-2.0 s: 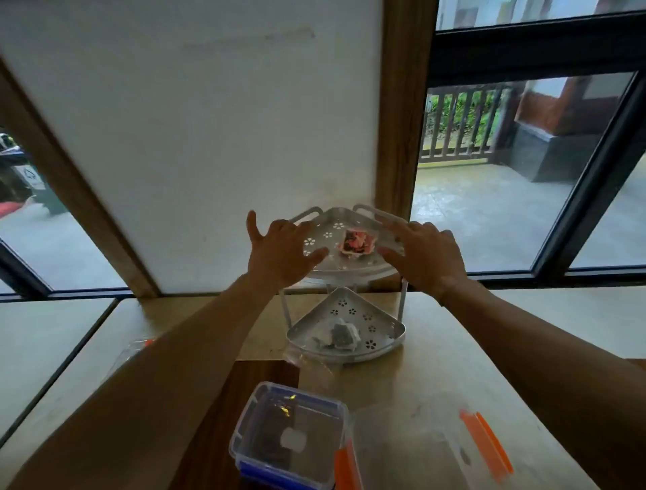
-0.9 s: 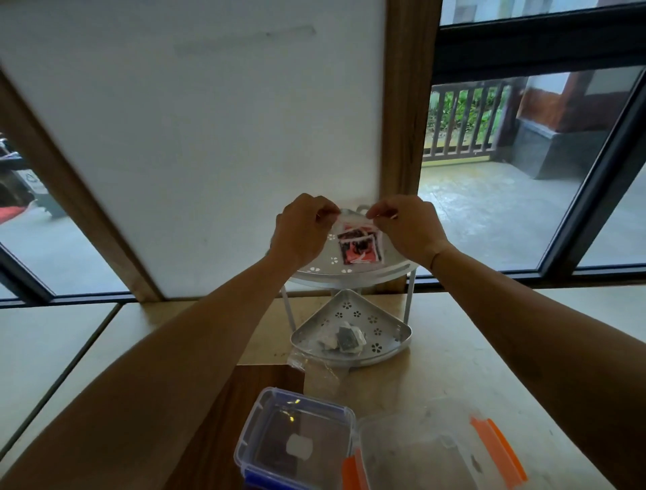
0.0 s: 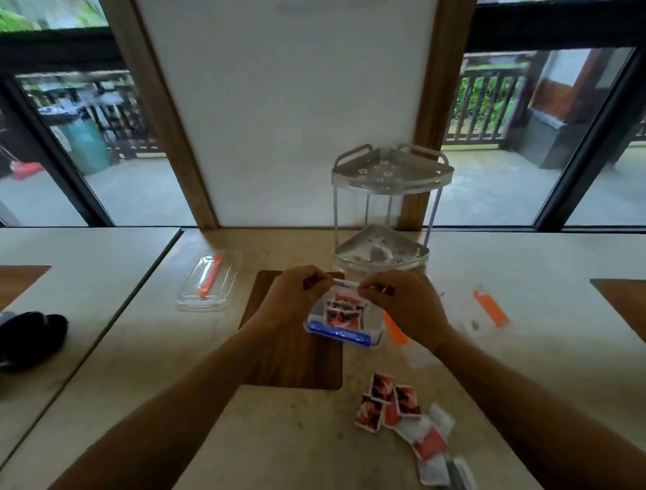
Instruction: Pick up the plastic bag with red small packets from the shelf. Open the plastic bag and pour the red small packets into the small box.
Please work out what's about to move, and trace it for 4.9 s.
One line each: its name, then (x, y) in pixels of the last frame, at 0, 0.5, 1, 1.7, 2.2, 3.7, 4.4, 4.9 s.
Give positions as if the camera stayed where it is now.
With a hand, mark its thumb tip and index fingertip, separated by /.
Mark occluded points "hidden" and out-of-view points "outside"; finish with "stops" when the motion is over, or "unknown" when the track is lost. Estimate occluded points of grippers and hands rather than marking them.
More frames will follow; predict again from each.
small clear plastic bag: (345, 305) (319, 419) (305, 455) (296, 457) (304, 488) (316, 405) (330, 315) (329, 307)
bunch of red packets: (344, 312) (321, 424) (308, 456) hidden hidden (320, 419) (324, 336) (320, 325)
left hand: (328, 283)/(331, 285) (303, 402)/(309, 403) (292, 426)/(287, 429) (302, 457)/(300, 472) (300, 474)/(301, 488) (316, 378)/(310, 390) (322, 321)/(320, 325) (324, 299)/(318, 312)
right hand: (362, 288)/(360, 286) (335, 412)/(332, 411) (317, 452)/(323, 451) (296, 453)/(302, 455) (301, 469)/(308, 474) (319, 421)/(312, 398) (329, 315)/(332, 324) (327, 303)/(321, 323)

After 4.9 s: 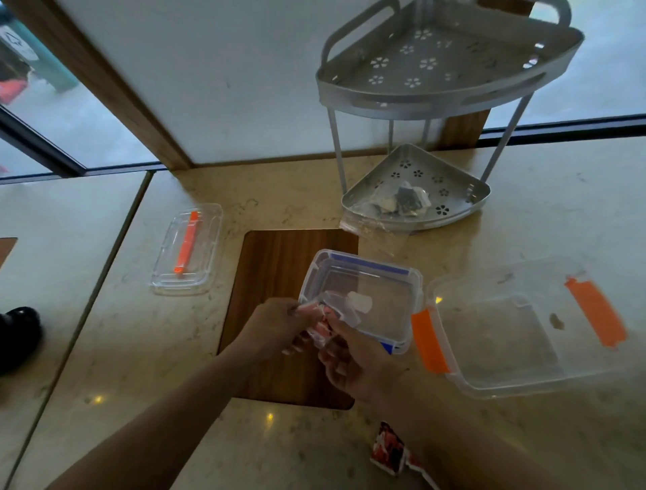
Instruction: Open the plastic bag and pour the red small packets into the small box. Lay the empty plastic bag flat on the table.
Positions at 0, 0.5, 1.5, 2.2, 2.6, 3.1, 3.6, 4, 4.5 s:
small clear plastic bag: (328, 316) (330, 303) (327, 297) (322, 348) (307, 452) outside outside outside outside
bunch of red packets: (322, 323) (329, 306) (351, 295) stops
left hand: (320, 306)/(313, 322) (327, 287)/(317, 305) (310, 277)/(314, 282) (300, 337)/(294, 332) (297, 388)/(307, 392) (410, 429)/(421, 440) outside outside outside
right hand: (323, 314)/(320, 334) (326, 301)/(319, 319) (323, 310)/(321, 318) (337, 360)/(332, 348) outside/(330, 475) outside outside outside outside

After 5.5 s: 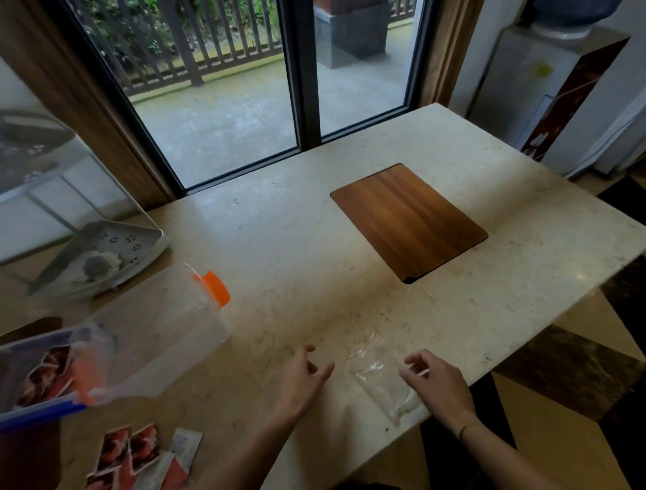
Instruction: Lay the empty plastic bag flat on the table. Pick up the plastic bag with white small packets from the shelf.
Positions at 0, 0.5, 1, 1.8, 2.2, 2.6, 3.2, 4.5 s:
large clear plastic bag: (91, 275) (91, 275) (91, 275) (91, 275) (87, 292) (67, 286) outside (238, 480)
bunch of white packets: (99, 266) (99, 266) (99, 266) (99, 266) (99, 266) (70, 276) (6, 298) outside
left hand: (332, 359)/(315, 345) (145, 374)/(136, 352) outside outside (27, 311)/(25, 295) outside/(6, 281) outside outside
right hand: (400, 369)/(404, 365) (218, 343)/(227, 319) (46, 377)/(60, 344) (78, 299)/(73, 272) (92, 313)/(75, 284) (80, 282)/(66, 269) outside (257, 471)/(256, 467)

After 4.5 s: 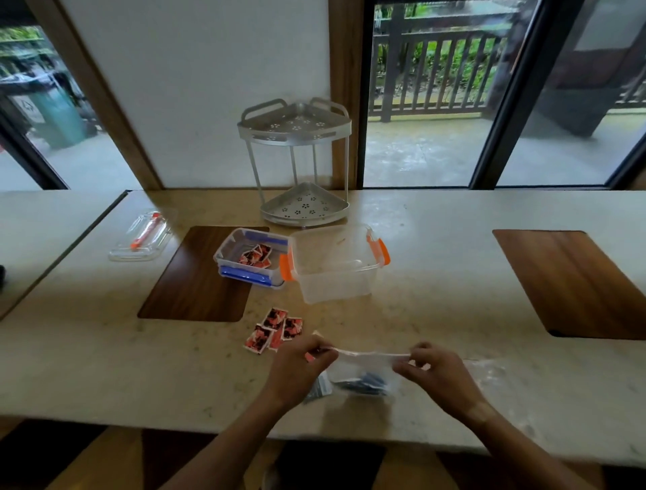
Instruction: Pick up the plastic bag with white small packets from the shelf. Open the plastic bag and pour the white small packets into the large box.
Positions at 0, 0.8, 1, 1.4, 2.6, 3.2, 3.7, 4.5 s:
large clear plastic bag: (363, 374) (363, 370) (364, 364) (354, 370) (350, 354) (346, 353) (350, 350) (333, 337)
bunch of white packets: (363, 384) (362, 379) (361, 379) (356, 386) (352, 373) (348, 368) (346, 357) (327, 343)
left hand: (334, 352)/(334, 352) (343, 328)/(340, 320) (349, 327)/(343, 332) (352, 340)/(355, 350) (349, 328)/(348, 335) (349, 327)/(343, 333) (330, 325)/(319, 324) (320, 295)/(318, 303)
right hand: (394, 364)/(393, 362) (371, 346)/(367, 352) (366, 335)/(366, 340) (351, 354)/(350, 345) (348, 326)/(359, 344) (358, 328)/(372, 340) (386, 330)/(404, 337) (347, 358)/(349, 309)

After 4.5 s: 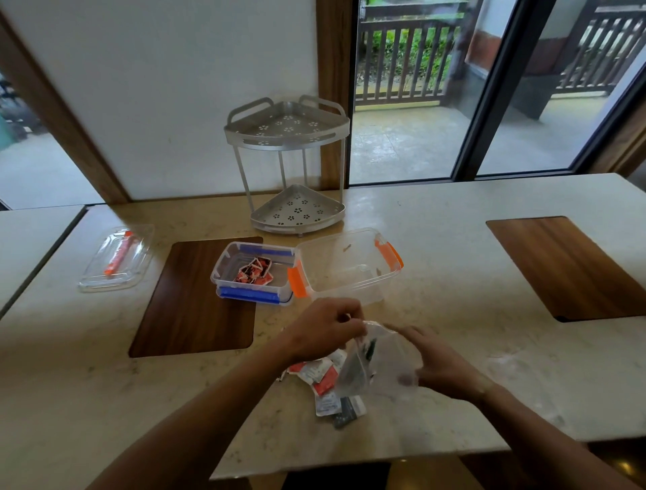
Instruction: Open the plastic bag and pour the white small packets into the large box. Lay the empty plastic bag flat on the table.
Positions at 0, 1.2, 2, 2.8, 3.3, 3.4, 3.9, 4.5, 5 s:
large clear plastic bag: (376, 362) (358, 302) (343, 288) (333, 277) (331, 263) (331, 260) (326, 257) (355, 291) (468, 307)
bunch of white packets: (363, 366) (365, 318) (342, 306) (333, 282) (328, 281) stops
left hand: (363, 321)/(360, 329) (328, 282)/(324, 279) (338, 294)/(334, 282) (321, 256)/(322, 262) (321, 240)/(318, 247) (322, 238)/(318, 245) (310, 248)/(305, 239) (326, 245)/(330, 247) (438, 258)/(440, 253)
right hand: (391, 381)/(382, 326) (371, 299)/(374, 284) (355, 281)/(353, 271) (337, 256)/(340, 262) (337, 242)/(338, 247) (336, 240)/(337, 244) (345, 248)/(339, 238) (390, 298)/(388, 274) (540, 328)/(531, 336)

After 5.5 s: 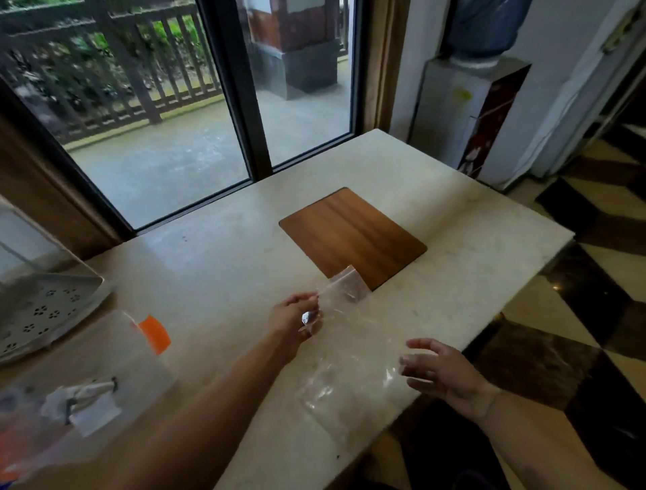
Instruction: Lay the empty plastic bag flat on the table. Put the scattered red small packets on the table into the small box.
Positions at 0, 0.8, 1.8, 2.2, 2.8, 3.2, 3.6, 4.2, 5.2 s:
large clear plastic bag: (348, 359) (358, 379) (355, 370) (355, 370) (355, 370) (355, 370) (355, 370) (355, 370) hidden
left hand: (321, 302)/(323, 299) (337, 328)/(335, 329) (306, 335)/(290, 313) (203, 414)/(181, 388) outside outside outside outside outside
right hand: (406, 359)/(408, 345) (423, 366)/(427, 351) (381, 328)/(387, 303) (282, 368)/(286, 325) outside/(111, 474) outside outside/(85, 485) outside/(104, 464) outside

